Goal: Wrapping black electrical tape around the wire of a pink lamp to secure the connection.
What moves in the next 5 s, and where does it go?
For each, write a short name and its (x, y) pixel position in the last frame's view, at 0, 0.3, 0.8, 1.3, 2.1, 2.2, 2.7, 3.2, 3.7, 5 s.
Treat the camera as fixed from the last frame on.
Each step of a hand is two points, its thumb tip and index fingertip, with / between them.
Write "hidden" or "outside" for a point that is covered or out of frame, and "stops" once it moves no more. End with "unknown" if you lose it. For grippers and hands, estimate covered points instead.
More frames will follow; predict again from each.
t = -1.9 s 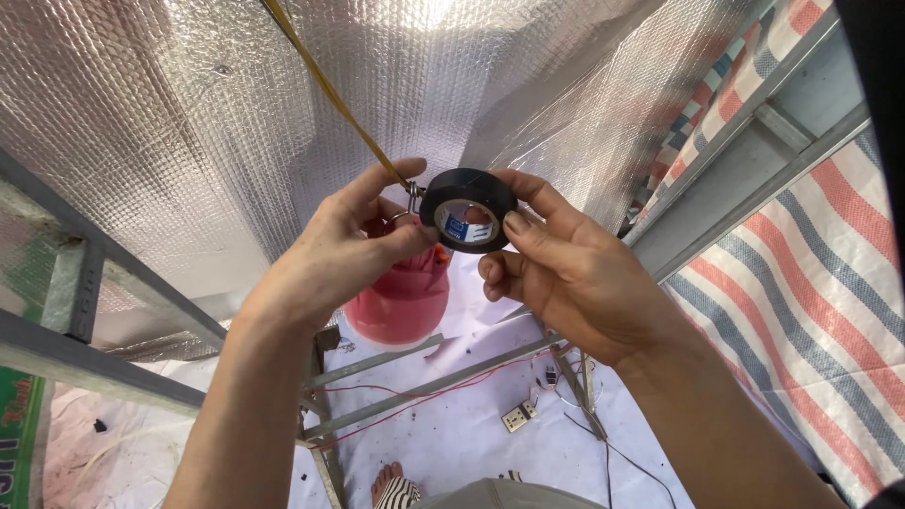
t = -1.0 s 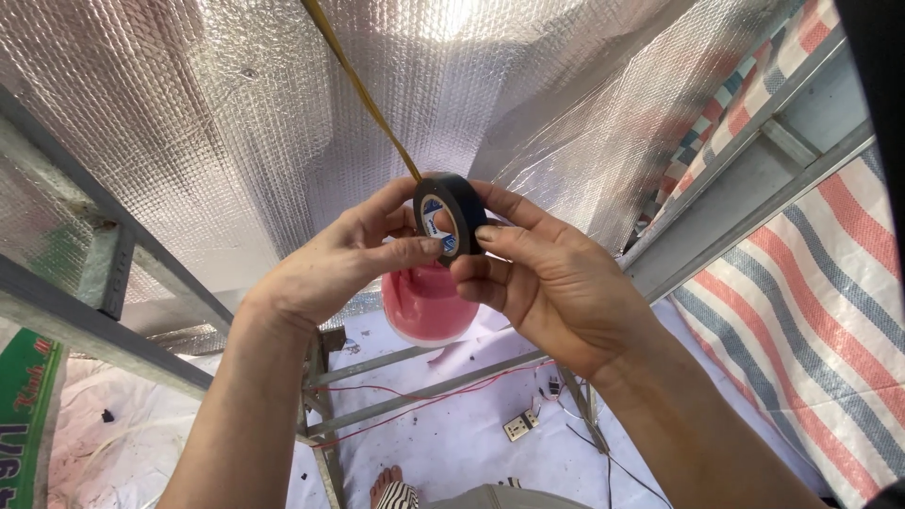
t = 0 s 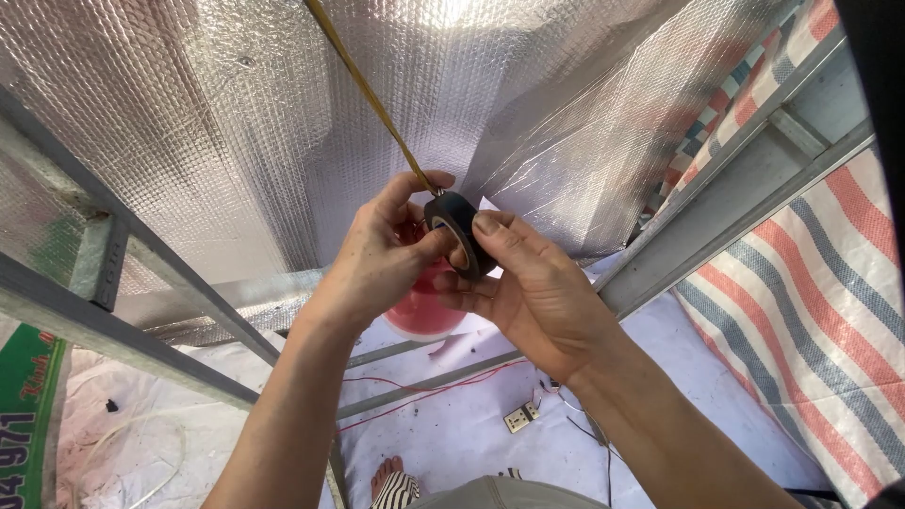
black electrical tape roll: (461, 236) (465, 257) (454, 253) (457, 259) (466, 259) (464, 257) (469, 264) (475, 264) (462, 260) (451, 244)
pink lamp: (423, 293) (424, 291) (417, 288) (425, 292) (427, 298) (421, 292) (432, 297) (442, 304) (440, 303) (419, 288)
left hand: (449, 230)/(452, 182) (450, 243)/(455, 185) (442, 252)/(447, 183) (440, 256)/(451, 186) (452, 256)/(449, 191) (451, 254)/(448, 190) (454, 258)/(454, 189) (461, 260)/(455, 191) (457, 255)/(454, 192) (446, 232)/(441, 170)
right hand: (487, 230)/(464, 218) (490, 220)/(454, 236) (473, 245)/(448, 252) (464, 225)/(436, 249) (473, 227)/(443, 250) (481, 237)/(441, 253) (476, 236)/(443, 255) (483, 218)/(454, 266) (478, 243)/(442, 260) (478, 244)/(438, 252)

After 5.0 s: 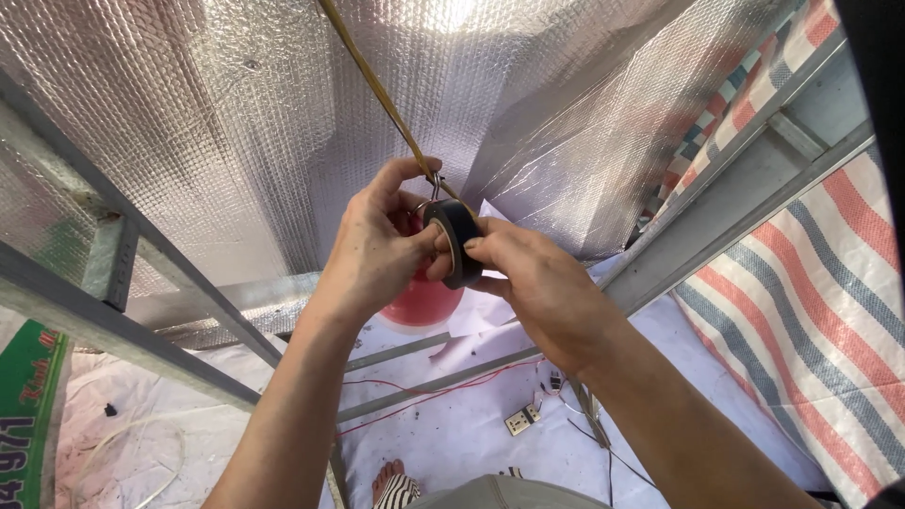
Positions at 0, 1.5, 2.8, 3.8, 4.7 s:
black electrical tape roll: (452, 243) (461, 253) (464, 251) (466, 250) (467, 260)
pink lamp: (420, 287) (419, 298) (426, 305) stops
left hand: (446, 231)/(442, 171) (437, 254)/(446, 194) stops
right hand: (479, 243)/(440, 251) (465, 223)/(448, 261) (473, 215)/(458, 243) (470, 217)/(452, 244) (475, 236)/(462, 269)

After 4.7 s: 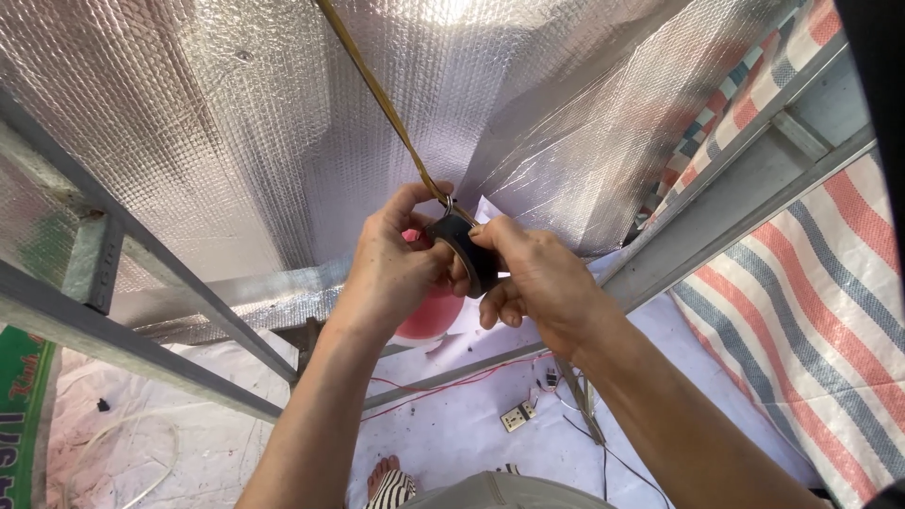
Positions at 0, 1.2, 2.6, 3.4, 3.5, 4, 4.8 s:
black electrical tape roll: (465, 254) (465, 253) (488, 257) (492, 242) (495, 240) (491, 225) (473, 234)
pink lamp: (426, 296) (423, 298) (429, 306) (411, 279) (414, 278) (431, 258) (412, 269)
left hand: (438, 248)/(448, 191) (437, 248)/(446, 188) (471, 261)/(462, 193) (446, 181)/(443, 175) (445, 185)/(423, 168) (493, 245)/(467, 244) (472, 260)/(448, 280)
right hand: (474, 230)/(461, 263) (474, 230)/(462, 270) (528, 226)/(491, 262) (532, 217)/(485, 228) (529, 217)/(486, 228) (516, 214)/(493, 216) (496, 243)/(492, 206)

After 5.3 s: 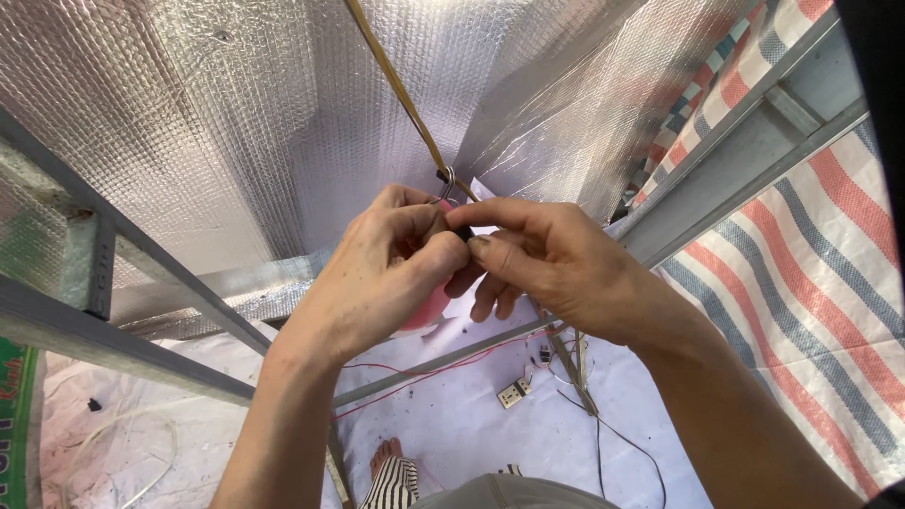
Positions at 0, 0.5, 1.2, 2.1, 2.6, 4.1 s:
black electrical tape roll: (461, 239) (462, 248) (456, 251) (449, 259) stops
left hand: (459, 240)/(457, 275) (456, 246)/(452, 281) (441, 248)/(449, 273) (432, 238)/(444, 279) (443, 240)/(453, 277) (442, 249)/(450, 269)
right hand: (480, 252)/(448, 224) (467, 267)/(443, 240) (475, 268)/(441, 241) (470, 268)/(444, 243) (478, 279)/(442, 251) (472, 277)/(463, 281)

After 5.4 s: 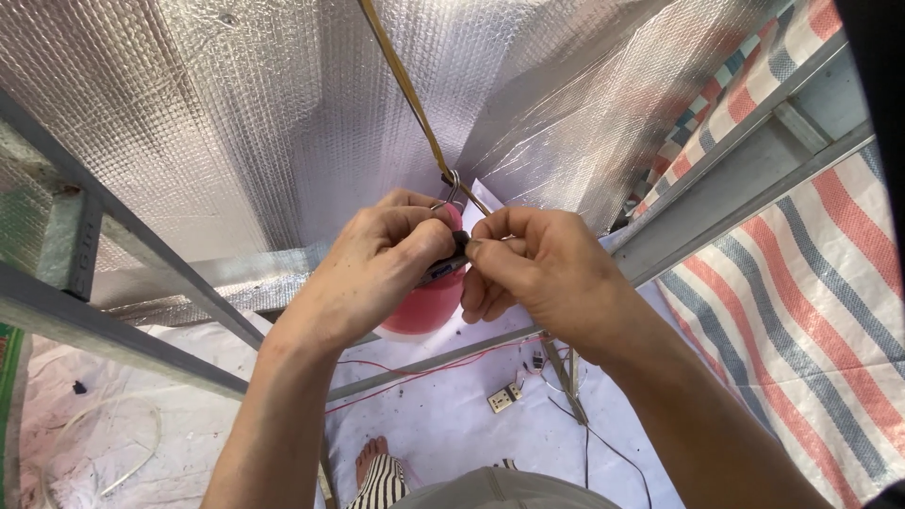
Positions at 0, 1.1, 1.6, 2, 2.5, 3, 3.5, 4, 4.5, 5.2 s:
black electrical tape roll: (448, 257) (450, 258) (454, 255) (444, 261) (449, 258) (452, 258) (449, 266) (457, 261) (473, 288) (455, 252)
pink lamp: (423, 294) (421, 298) (420, 301) (426, 300) (425, 299) (424, 298) (427, 299) (418, 302) (407, 281) (396, 287)
left hand: (444, 231)/(454, 257) (447, 232)/(456, 257) (453, 237)/(462, 256) (443, 230)/(461, 255) (447, 229)/(460, 257) (452, 234)/(464, 253) (463, 245)/(467, 273) (446, 223)/(455, 240) (440, 194)/(419, 167) (430, 184)/(434, 170)
right hand: (474, 254)/(465, 257) (477, 255)/(476, 254) (485, 242)/(485, 241) (512, 218)/(489, 226) (499, 234)/(481, 236) (499, 236)/(492, 235) (524, 224)/(523, 219) (526, 205)/(527, 198) (491, 237)/(487, 224) (483, 191)/(483, 179)

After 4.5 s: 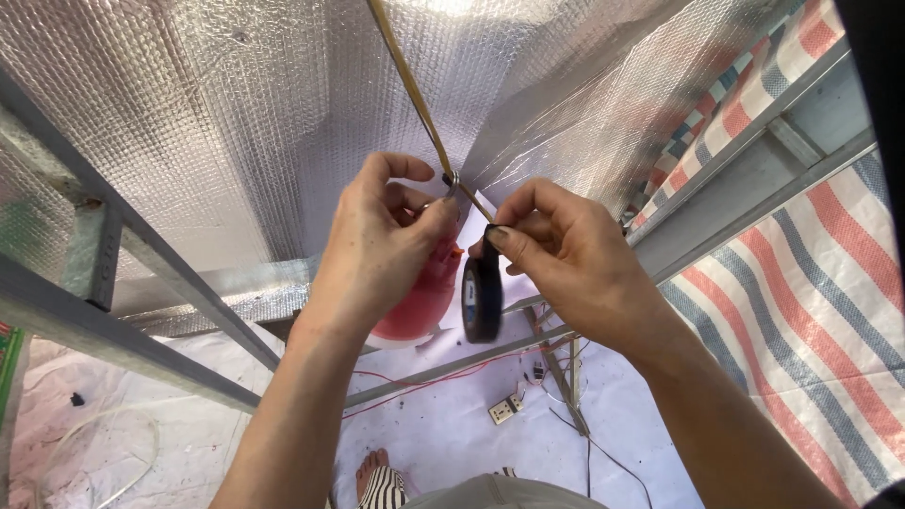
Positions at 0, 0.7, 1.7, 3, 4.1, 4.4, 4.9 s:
black electrical tape roll: (481, 297) (463, 262) (478, 281) (468, 284) (463, 292) (457, 283) (460, 279)
left hand: (450, 204)/(429, 178) (439, 195)/(443, 182) (507, 220)/(475, 237) (492, 210)/(495, 231) (483, 237)/(498, 244) stops
right hand: (498, 247)/(495, 234) (491, 202)/(491, 190) (508, 201)/(506, 191) (522, 225)/(508, 208) (502, 205)/(503, 182) (498, 205)/(509, 190) (501, 202)/(499, 182)

